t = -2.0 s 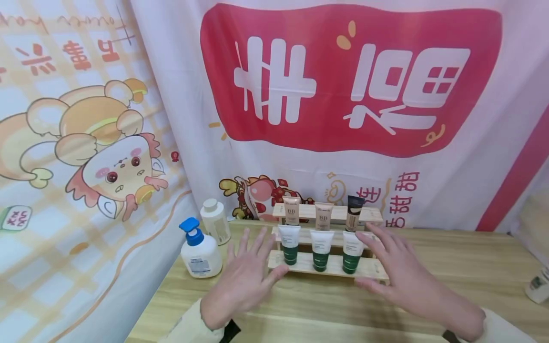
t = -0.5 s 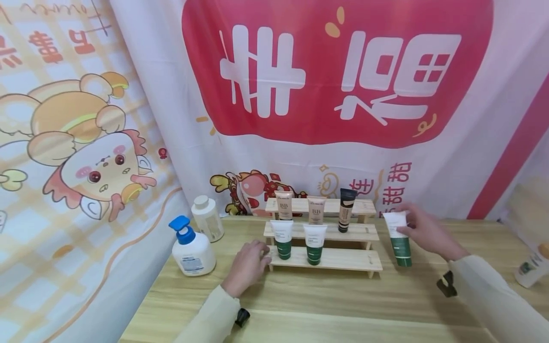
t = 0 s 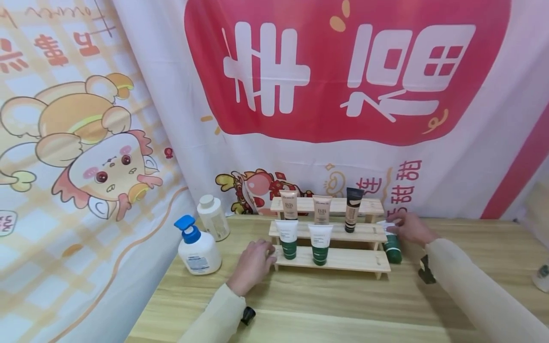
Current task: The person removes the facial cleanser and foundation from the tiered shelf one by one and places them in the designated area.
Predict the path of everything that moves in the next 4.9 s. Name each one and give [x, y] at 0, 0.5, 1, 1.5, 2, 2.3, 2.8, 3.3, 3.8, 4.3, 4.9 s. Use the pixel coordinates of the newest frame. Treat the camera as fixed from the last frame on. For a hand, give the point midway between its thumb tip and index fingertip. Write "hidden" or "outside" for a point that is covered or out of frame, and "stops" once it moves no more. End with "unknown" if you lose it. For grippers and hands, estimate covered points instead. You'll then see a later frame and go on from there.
white and green cleanser tube: [320, 244] [320, 244] [320, 244] [320, 244] [320, 244] [320, 249] [344, 255] [398, 236] [418, 243] [409, 242] [408, 243]
right hand: [381, 226] [387, 222] [385, 229] [327, 241] [316, 236] [317, 238] [346, 246] [399, 223] [410, 228] [406, 231] [406, 218]

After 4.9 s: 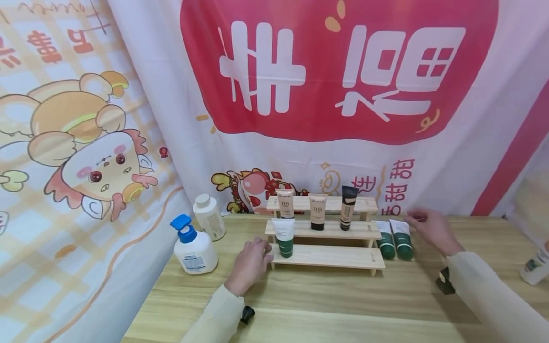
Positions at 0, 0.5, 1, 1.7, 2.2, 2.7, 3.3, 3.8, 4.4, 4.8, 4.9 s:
white and green cleanser tube: [285, 237] [285, 237] [285, 237] [283, 237] [292, 242] [339, 244] [426, 239] [420, 240] stops
right hand: [399, 215] [381, 232] [338, 244] [284, 228] [292, 230] [345, 235] [426, 220] [419, 225] [416, 218] [391, 199] [381, 196]

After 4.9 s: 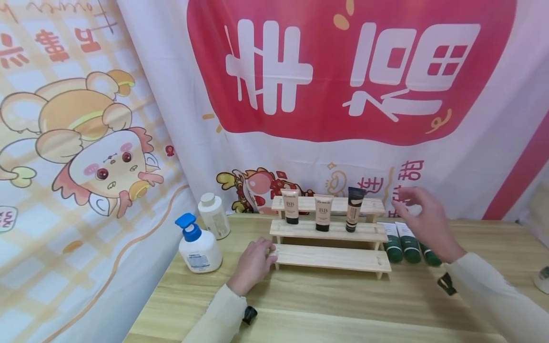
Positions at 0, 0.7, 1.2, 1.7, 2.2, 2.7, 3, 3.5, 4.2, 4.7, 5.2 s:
black and beige foundation tube: [353, 209] [353, 209] [390, 218] [412, 282] [412, 303] [410, 305] [410, 310] stops
beige BB cream tube: [323, 212] [323, 212] [323, 212] [323, 212] [323, 212] [323, 212] [323, 212] [323, 212] [323, 213] [336, 214] [371, 220]
right hand: [388, 198] [350, 197] [386, 205] [403, 249] [394, 270] [396, 275] [392, 267] [348, 226] [320, 202] [333, 202] [369, 207]

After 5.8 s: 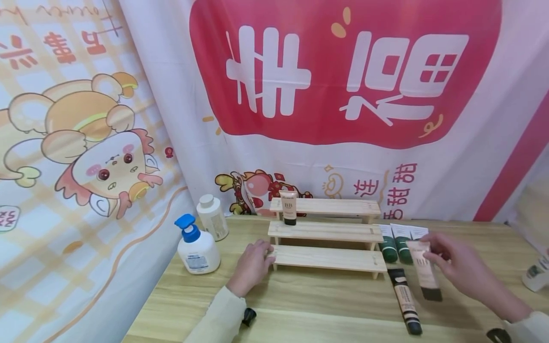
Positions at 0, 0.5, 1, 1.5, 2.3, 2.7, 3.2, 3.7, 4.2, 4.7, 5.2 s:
beige BB cream tube: [424, 271] [430, 298] stops
beige BB cream tube: [289, 208] [289, 208] [289, 208] [289, 208] [289, 208] [289, 208] [289, 208] [289, 209] [310, 212] [363, 214] [435, 253]
right hand: [416, 247] [414, 271] [418, 275] [415, 275] [392, 246] [348, 228] [293, 205] [286, 201] [309, 199] [361, 199] [427, 233]

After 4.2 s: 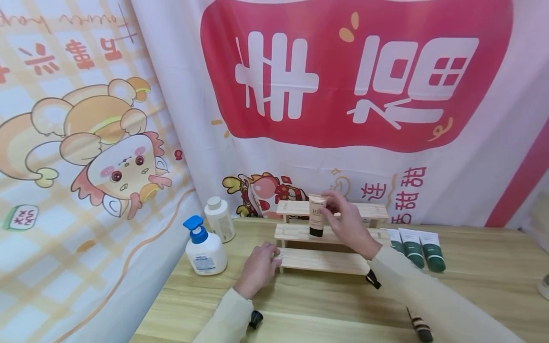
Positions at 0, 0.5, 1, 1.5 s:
beige BB cream tube: [317, 215] [371, 218] [444, 259] hidden
right hand: [316, 202] [368, 203] [437, 238] unknown

